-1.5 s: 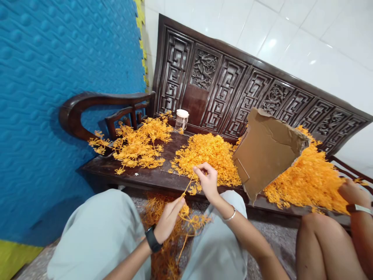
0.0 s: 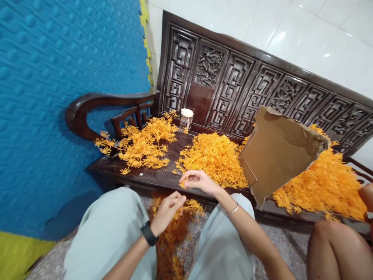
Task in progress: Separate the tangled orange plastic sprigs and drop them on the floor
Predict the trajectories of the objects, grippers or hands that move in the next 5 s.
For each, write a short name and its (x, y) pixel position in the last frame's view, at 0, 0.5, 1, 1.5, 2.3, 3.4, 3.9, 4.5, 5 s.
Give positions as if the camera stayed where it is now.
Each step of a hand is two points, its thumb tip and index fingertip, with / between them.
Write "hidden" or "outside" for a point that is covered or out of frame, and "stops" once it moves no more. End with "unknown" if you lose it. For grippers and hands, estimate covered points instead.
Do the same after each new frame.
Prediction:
orange plastic sprig: (178, 212) (173, 219) (173, 221) (173, 222) (175, 224) (173, 226) (175, 223) (174, 218) (174, 211)
left hand: (186, 197)/(181, 215) (180, 195)/(179, 194) (176, 194)/(173, 196) (177, 196)/(176, 196) (180, 200)/(183, 202) (181, 196)/(181, 200) (178, 192)/(183, 195) (176, 189)/(182, 194) (171, 187)/(178, 191)
right hand: (184, 187)/(181, 184) (183, 191)/(182, 190) (179, 192)/(179, 183) (179, 196)/(180, 196) (183, 201)/(187, 203) (187, 198)/(182, 186) (210, 159)/(208, 153) (231, 134)/(230, 135) (203, 158)/(198, 157)

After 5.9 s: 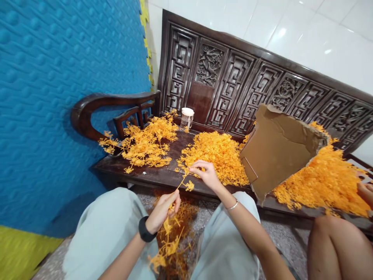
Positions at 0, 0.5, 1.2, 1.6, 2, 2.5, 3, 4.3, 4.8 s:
left hand: (180, 190)/(176, 211) (177, 193)/(169, 216) (178, 190)/(172, 211) (176, 189)/(173, 209) (175, 188)/(174, 208) (171, 184)/(173, 202) (181, 184)/(176, 203) (178, 188)/(174, 206) (177, 185)/(176, 204)
right hand: (189, 170)/(190, 172) (246, 129)/(244, 131) (233, 127)/(232, 128) (228, 129)/(228, 132) (223, 132)/(220, 133) (180, 183)/(182, 182) (187, 167)/(186, 172) (231, 133)/(232, 134) (191, 172)/(193, 180)

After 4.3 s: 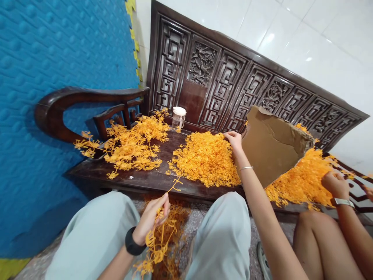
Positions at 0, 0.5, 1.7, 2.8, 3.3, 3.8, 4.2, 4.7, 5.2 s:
orange plastic sprig: (160, 227) (160, 226) (167, 230) (164, 231) (164, 231) (165, 225) (166, 215) (160, 209) (149, 218)
left hand: (170, 195)/(165, 214) (169, 192)/(168, 212) (169, 199)/(166, 211) (172, 202)/(165, 223) (168, 199)/(168, 216) (163, 197)/(172, 201) (165, 198)/(168, 210) (155, 194)/(154, 216) (144, 211)/(141, 236)
right hand: (225, 134)/(225, 135) (184, 176)/(186, 185) (169, 205)/(169, 200) (241, 152)/(241, 149) (236, 159)/(238, 157) (184, 199)/(183, 198) (178, 192)/(179, 190) (174, 176)/(174, 182) (204, 158)/(203, 158)

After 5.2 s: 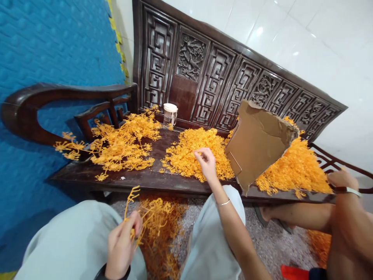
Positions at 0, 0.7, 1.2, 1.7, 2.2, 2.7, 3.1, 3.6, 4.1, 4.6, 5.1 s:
orange plastic sprig: (143, 216) (152, 213) (153, 215) (152, 217) (153, 215) (154, 226) (161, 212) (147, 220) (163, 221) (163, 227) (159, 222)
left hand: (136, 209)/(135, 234) (149, 205)/(147, 228) (152, 202)/(151, 225) (144, 197)/(143, 219) (141, 197)/(140, 218) (156, 201)/(160, 215) (166, 202)/(161, 217) (144, 211)/(138, 234) (160, 205)/(161, 222) (155, 198)/(156, 214) (142, 187)/(148, 199)
right hand: (197, 153)/(196, 154) (215, 126)/(216, 126) (209, 132)/(208, 131) (165, 214)/(158, 204) (172, 200)/(171, 196) (150, 223)/(155, 218) (170, 202)/(172, 204) (220, 164)/(216, 161) (212, 166)/(211, 165) (200, 165)/(200, 167) (179, 218)/(173, 211)

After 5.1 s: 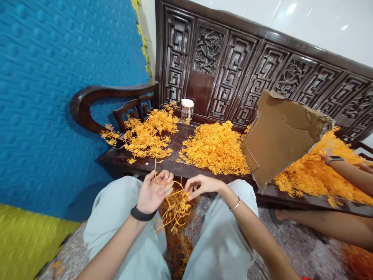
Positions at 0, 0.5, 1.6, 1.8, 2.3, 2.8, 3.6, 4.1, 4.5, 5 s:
orange plastic sprig: (174, 201) (179, 190) (180, 187) (181, 187) (185, 192) (177, 193) (175, 195) stops
left hand: (160, 169)/(164, 180) (188, 193)/(189, 180) (187, 180)/(185, 190) (188, 179)/(187, 188) (193, 177)/(190, 187) (184, 175)/(181, 186) (181, 177)/(179, 186) (180, 177)/(178, 186) stops
right hand: (190, 201)/(186, 195) (193, 179)/(190, 171) (204, 167)/(202, 169) (207, 164)/(205, 164) (216, 156)/(214, 156) (195, 173)/(190, 172) (226, 158)/(226, 159) (223, 158)/(223, 156) (223, 159)/(223, 156) (210, 158)/(209, 158)

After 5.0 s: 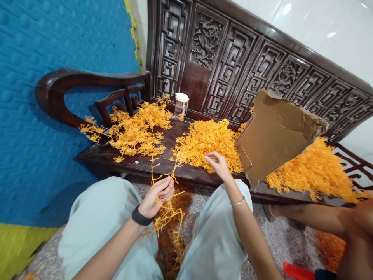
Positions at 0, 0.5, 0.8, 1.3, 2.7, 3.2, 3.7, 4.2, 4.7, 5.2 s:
orange plastic sprig: (167, 198) (171, 196) (172, 197) (176, 202) (167, 202) (170, 201) (169, 205) (172, 203) (169, 205) (168, 203)
left hand: (173, 178)/(170, 189) (180, 181)/(174, 193) (181, 180)/(174, 192) (184, 186)/(177, 198) (177, 184)/(174, 194) (179, 184)/(176, 194) (180, 187)/(174, 199) (181, 185)/(178, 196) (177, 186)/(174, 197) (176, 185)/(173, 196)
right hand: (206, 157)/(205, 157) (195, 168)/(194, 161) (198, 166)/(198, 166) (228, 153)/(227, 154) (200, 170)/(196, 167) (202, 166)/(201, 166) (233, 152)/(233, 153) (219, 156)/(221, 155) (218, 154)/(219, 153) (197, 172)/(195, 173)

